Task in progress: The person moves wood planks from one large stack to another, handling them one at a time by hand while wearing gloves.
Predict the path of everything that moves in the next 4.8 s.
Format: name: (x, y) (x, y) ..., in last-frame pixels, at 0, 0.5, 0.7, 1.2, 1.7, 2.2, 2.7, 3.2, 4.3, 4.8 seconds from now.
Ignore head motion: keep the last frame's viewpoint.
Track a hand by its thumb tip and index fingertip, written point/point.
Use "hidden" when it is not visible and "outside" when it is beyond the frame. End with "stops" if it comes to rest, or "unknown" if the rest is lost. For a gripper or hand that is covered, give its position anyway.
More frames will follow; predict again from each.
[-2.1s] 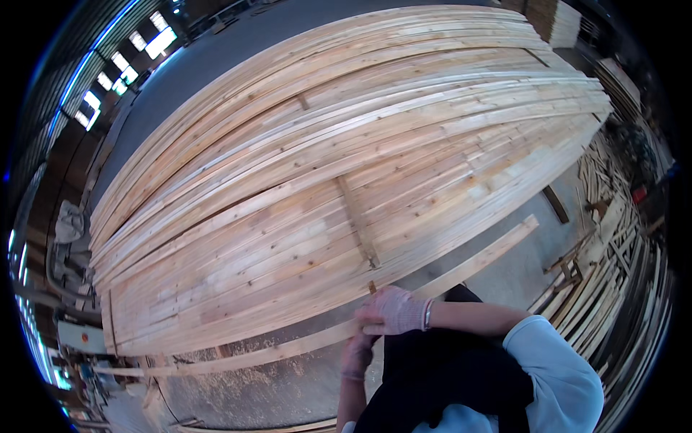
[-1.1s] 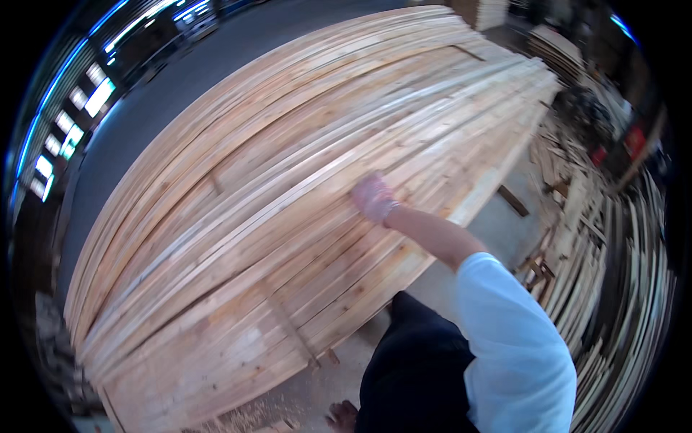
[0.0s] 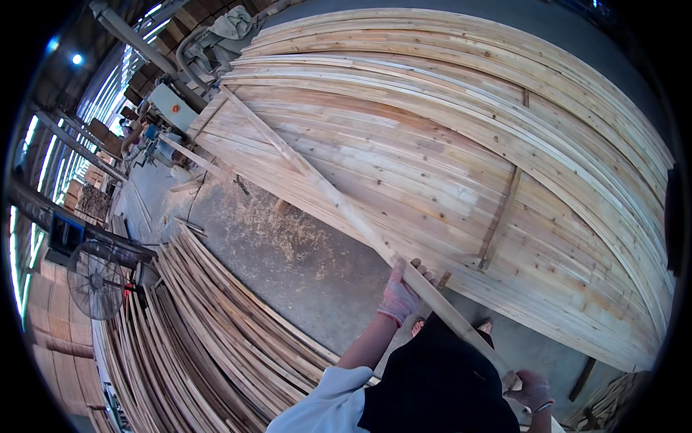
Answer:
long pale wood plank: (381, 245) (386, 262) (387, 274) (386, 290) (387, 286) (395, 298) (414, 310) (400, 271) (366, 275) (339, 266)
left hand: (399, 260)/(418, 263) (413, 279)/(427, 280) (420, 290)/(434, 291) (416, 300)/(429, 299) (440, 321)/(451, 320) (423, 311)/(433, 310) (468, 330)/(477, 327) (382, 250)/(388, 246) (368, 263)/(383, 259) (429, 299)/(438, 297)
right hand: (507, 395)/(518, 383) (542, 414)/(553, 403) (552, 404)/(561, 396) (563, 394)/(571, 384) (501, 358)/(511, 343) (544, 352)/(548, 351) (589, 366)/(593, 370) (583, 329)/(581, 338) (524, 332)/(528, 333) (451, 313)/(457, 295)

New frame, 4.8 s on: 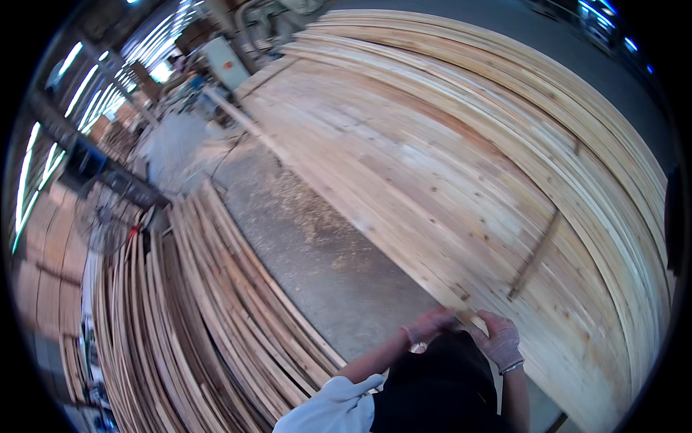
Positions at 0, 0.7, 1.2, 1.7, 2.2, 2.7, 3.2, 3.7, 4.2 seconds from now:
long pale wood plank: (405, 265) (375, 59) (375, 59) (375, 59) (375, 59) hidden hidden hidden hidden
long pale wood plank: hidden (568, 206) (562, 203) (536, 197) (522, 192) (522, 199) (461, 222) (442, 270) (451, 320)
long pale wood plank: hidden hidden (564, 191) (537, 190) (527, 186) stops
left hand: (452, 314)/(459, 314) (408, 290)/(412, 302) (424, 292)/(421, 304) (400, 306)/(404, 320) (425, 299)/(429, 308) (487, 258)/(504, 264) (498, 269)/(506, 276) (475, 294)/(480, 296) (453, 310)/(459, 311)
right hand: (473, 332)/(481, 316) (575, 288)/(585, 278) (600, 264)/(615, 235) (597, 277)/(607, 257) (600, 245)/(605, 251) (585, 295)/(587, 313) (532, 363)/(533, 376) (548, 381)/(541, 392) (548, 409)/(554, 407)

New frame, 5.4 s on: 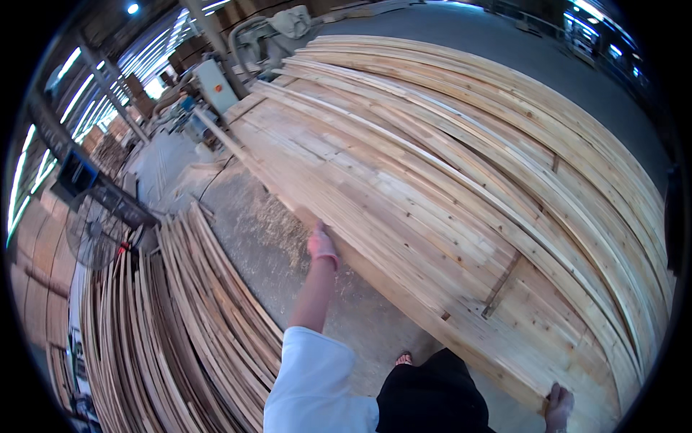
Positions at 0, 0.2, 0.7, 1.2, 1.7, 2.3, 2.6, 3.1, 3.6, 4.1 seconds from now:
long pale wood plank: (373, 276) (394, 277) (443, 309) (430, 312) (391, 256) (312, 153) (312, 153) (312, 153) (312, 153) hidden
long pale wood plank: (497, 208) (497, 208) (497, 208) (497, 208) (497, 208) (514, 237) (498, 246) (400, 264) (376, 277) (384, 295)
left hand: (319, 221)/(326, 224) (306, 219)/(322, 213) (433, 355)/(442, 349) (342, 265)/(353, 268) (415, 309)/(417, 319) (426, 284)/(429, 290) (411, 291)/(423, 293) (418, 281)/(447, 281) (398, 291)/(416, 299) (416, 315)/(429, 319)
right hand: (557, 384)/(551, 398) (522, 370)/(522, 377) (418, 322)/(422, 317) (495, 374)/(497, 383) (452, 342)/(457, 331) (584, 329)/(598, 313) (584, 332)/(598, 320) (514, 378)/(515, 381) (524, 427)/outside (542, 420)/(538, 430)

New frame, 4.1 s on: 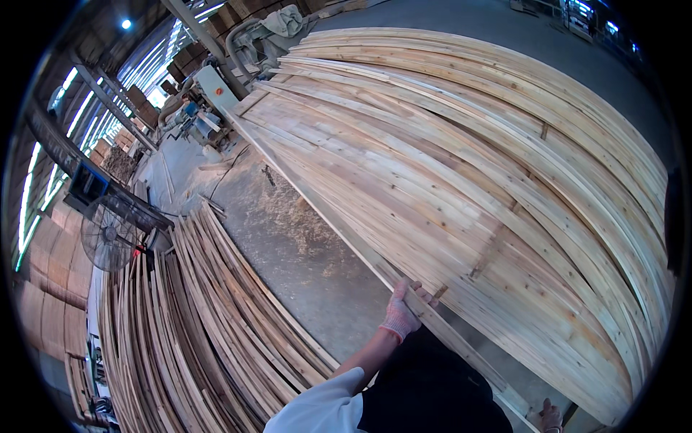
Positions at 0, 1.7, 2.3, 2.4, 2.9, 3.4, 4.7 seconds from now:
long pale wood plank: (378, 266) (401, 282) (408, 255) (403, 251) (404, 266) (357, 251) (236, 130)
long pale wood plank: (492, 208) (492, 208) (492, 208) (492, 208) (492, 208) (492, 208) (414, 224)
left hand: (404, 279)/(418, 285) (359, 238)/(368, 242) (389, 265)/(389, 272) (423, 301)/(428, 307) (399, 277)/(401, 281) (348, 247)/(354, 245) (418, 236)/(447, 239)
right hand: (546, 400)/(543, 412) (585, 391)/(580, 402) (471, 305)/(475, 320) (443, 289)/(449, 302) (420, 288)/(430, 279) (547, 275)/(558, 270) (500, 355)/(512, 353)

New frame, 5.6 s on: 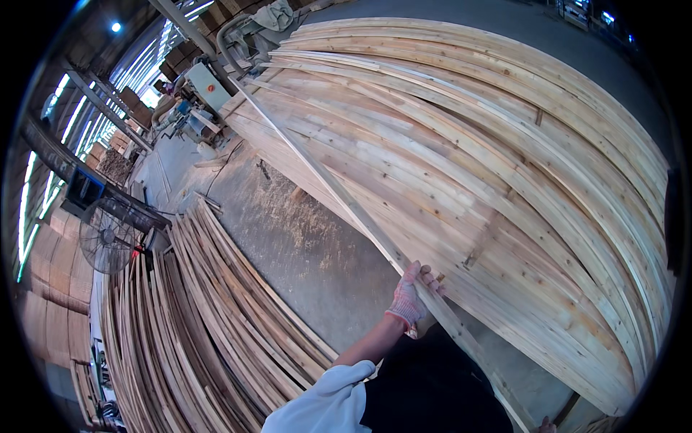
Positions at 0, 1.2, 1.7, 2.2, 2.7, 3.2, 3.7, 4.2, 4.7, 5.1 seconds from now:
long pale wood plank: (387, 247) (467, 331) (426, 312) (361, 224) (367, 222) (398, 253) (378, 239) (329, 198) (272, 151) (228, 116)
long pale wood plank: hidden hidden hidden (493, 208) (493, 208) (493, 208) (493, 208) (493, 208) (498, 236) (394, 238)
left hand: (417, 262)/(426, 270) (462, 347)/(473, 351) (429, 316)/(436, 317) (337, 206)/(344, 209) (354, 245)/(373, 247) (397, 275)/(404, 279) (396, 273)/(410, 281) (350, 238)/(359, 238) (409, 271)/(416, 281) (392, 251)/(419, 254)
right hand: (540, 415)/(538, 422) (516, 373)/(515, 376) (554, 381)/(555, 386) (569, 358)/(564, 370) (458, 288)/(463, 301) (432, 292)/(442, 288) (436, 297)/(437, 297) (568, 291)/(581, 283) (583, 299)/(584, 293) (505, 381)/(502, 383)

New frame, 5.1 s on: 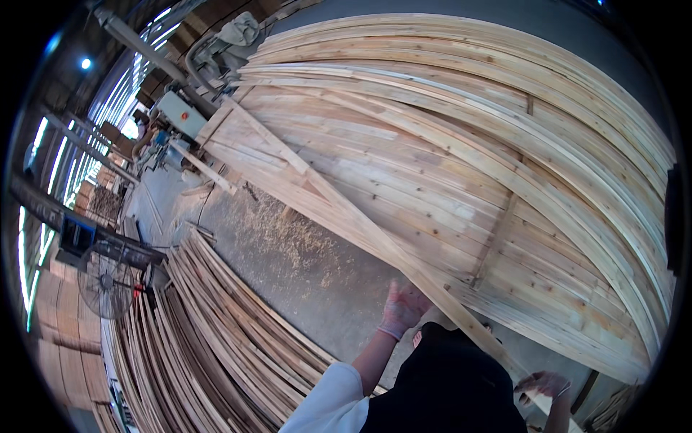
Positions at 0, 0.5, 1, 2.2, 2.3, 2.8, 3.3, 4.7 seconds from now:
long pale wood plank: (395, 255) (375, 260) (382, 274) (387, 305) (388, 304) (393, 348) (378, 370) (284, 267)
left hand: (394, 278)/(423, 275) (401, 281)/(412, 285) (413, 292)/(422, 298) (429, 327)/(436, 325) (416, 320)/(426, 321) (430, 361)/(439, 363) (407, 379)/(414, 382) (230, 369)/(201, 362)
right hand: (523, 388)/(520, 389) (520, 428)/(530, 419) (558, 402)/(562, 401) (525, 390)/(534, 372) (554, 396)/(561, 384) (569, 408)/(571, 410) (566, 421)/(569, 419) unknown

